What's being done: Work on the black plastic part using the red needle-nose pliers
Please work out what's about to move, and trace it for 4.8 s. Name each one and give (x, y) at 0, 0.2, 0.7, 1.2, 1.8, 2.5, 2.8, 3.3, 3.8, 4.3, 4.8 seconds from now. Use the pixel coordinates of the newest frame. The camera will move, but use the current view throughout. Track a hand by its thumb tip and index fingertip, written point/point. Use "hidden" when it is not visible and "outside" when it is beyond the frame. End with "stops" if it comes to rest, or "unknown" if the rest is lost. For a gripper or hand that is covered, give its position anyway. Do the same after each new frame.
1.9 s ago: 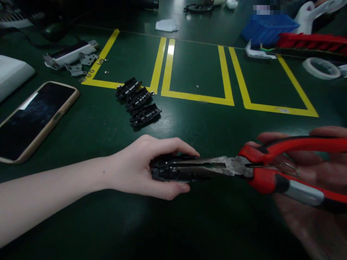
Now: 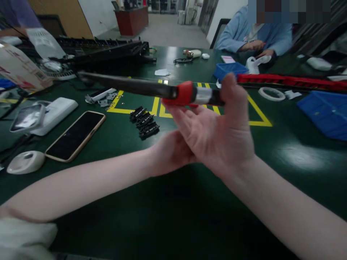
red needle-nose pliers: (184, 93) (139, 106) (206, 119) (203, 132) (195, 139) (190, 129) (191, 130) (194, 140) (193, 144) (192, 147) (191, 147)
black plastic part: hidden hidden (175, 158) (171, 160) (166, 150) (163, 145) (164, 147) (167, 149) (165, 153) (162, 159) (161, 156)
right hand: (220, 75)/(188, 83) (188, 78)/(157, 90) (233, 109)/(211, 109) (211, 132)/(222, 119) (199, 148)/(207, 130) (189, 137)/(187, 124) (192, 130)/(186, 122) (186, 136)/(187, 135) (185, 140)/(187, 140) (183, 141)/(187, 142) (182, 143)/(185, 144)

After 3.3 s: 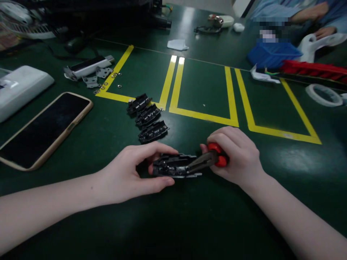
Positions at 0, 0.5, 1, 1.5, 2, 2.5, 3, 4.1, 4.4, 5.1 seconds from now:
red needle-nose pliers: (216, 156) (215, 165) (214, 168) (211, 168) (209, 168) (207, 167) (209, 167) stops
black plastic part: (176, 166) (173, 175) (167, 181) (166, 178) (167, 177) (167, 174) (168, 175) (170, 174) (170, 174) (171, 176)
left hand: (174, 181)/(178, 155) (174, 195)/(175, 163) (170, 202)/(176, 171) (173, 208)/(171, 170) (174, 202)/(176, 167) (175, 193)/(187, 159) (175, 193)/(183, 166) (175, 189)/(184, 163) (176, 189)/(184, 162) (178, 193)/(183, 167)
right hand: (204, 147)/(206, 147) (202, 153)/(207, 157) (200, 156)/(205, 158) (197, 157)/(203, 161) (197, 158)/(203, 162) (198, 158)/(202, 162) (200, 158)/(205, 162) (204, 160)/(208, 165) (203, 161)/(204, 162) (202, 158)/(207, 162)

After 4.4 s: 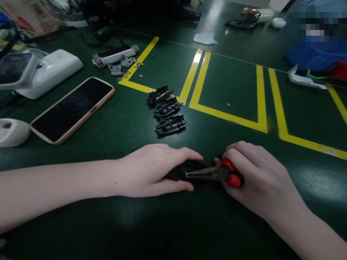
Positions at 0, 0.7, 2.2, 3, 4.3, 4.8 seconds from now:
left hand: (192, 189)/(203, 162) (194, 193)/(202, 167) (193, 197)/(200, 170) (192, 197)/(200, 170) (194, 195)/(200, 168) (193, 199)/(198, 171)

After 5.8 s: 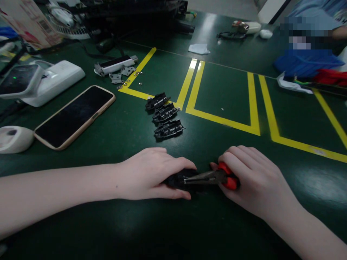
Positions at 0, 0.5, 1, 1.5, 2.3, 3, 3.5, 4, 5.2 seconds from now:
red needle-nose pliers: (226, 176) (227, 176) (227, 176) (227, 177) (225, 176) (225, 176) (225, 176) (232, 165) (223, 163)
left hand: (190, 200)/(195, 173) (191, 200)/(195, 174) (189, 201)/(194, 173) (190, 200)/(195, 174) (191, 198)/(195, 173) (191, 197)/(195, 172) (191, 198)/(195, 172) (188, 200)/(194, 175) (178, 187)/(192, 173)
right hand: (217, 167)/(222, 171) (218, 166)/(223, 171) (218, 167)/(224, 172) (221, 167)/(223, 172) (220, 168)/(222, 173) (221, 169)/(220, 171) (221, 168)/(221, 170) (217, 163)/(219, 154) (215, 166)/(218, 156)

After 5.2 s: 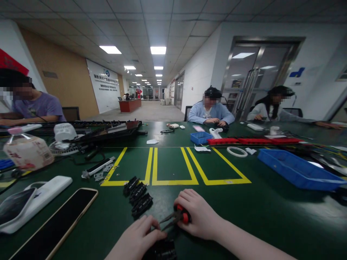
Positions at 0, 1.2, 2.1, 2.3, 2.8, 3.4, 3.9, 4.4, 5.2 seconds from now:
red needle-nose pliers: (181, 214) (181, 218) (178, 229) stops
black plastic part: (161, 251) (159, 253) (152, 248) (152, 248) (152, 249) (152, 252) (153, 253) (153, 254) (152, 251)
right hand: (178, 221)/(176, 210) (171, 235)/(170, 206) (169, 240)/(169, 221) (168, 243)/(170, 224) (167, 244)/(170, 226) (169, 242)/(172, 227) (170, 239)/(171, 223) (170, 244)/(171, 226) (170, 246)/(172, 226)

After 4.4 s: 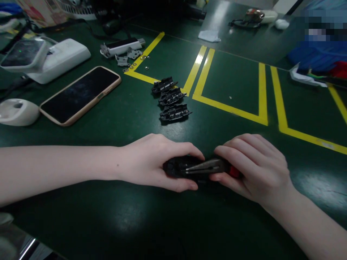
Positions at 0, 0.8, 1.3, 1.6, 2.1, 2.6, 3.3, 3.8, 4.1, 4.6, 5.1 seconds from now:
left hand: (195, 189)/(203, 162) (196, 190)/(202, 162) (193, 190)/(200, 164) (193, 189)/(200, 164) (193, 190)/(199, 165) (194, 191)/(200, 167) (193, 193)/(200, 166) (193, 194)/(199, 169) (193, 194)/(199, 169) (193, 195)/(199, 169) (191, 190)/(198, 165)
right hand: (209, 171)/(213, 155) (208, 173)/(215, 155) (207, 170)/(213, 156) (207, 171)/(212, 156) (206, 170)/(212, 156) (208, 172)/(213, 156) (209, 175)/(211, 160) (210, 170)/(210, 155) (210, 171)/(211, 156) (207, 175)/(210, 156) (213, 182)/(213, 160)

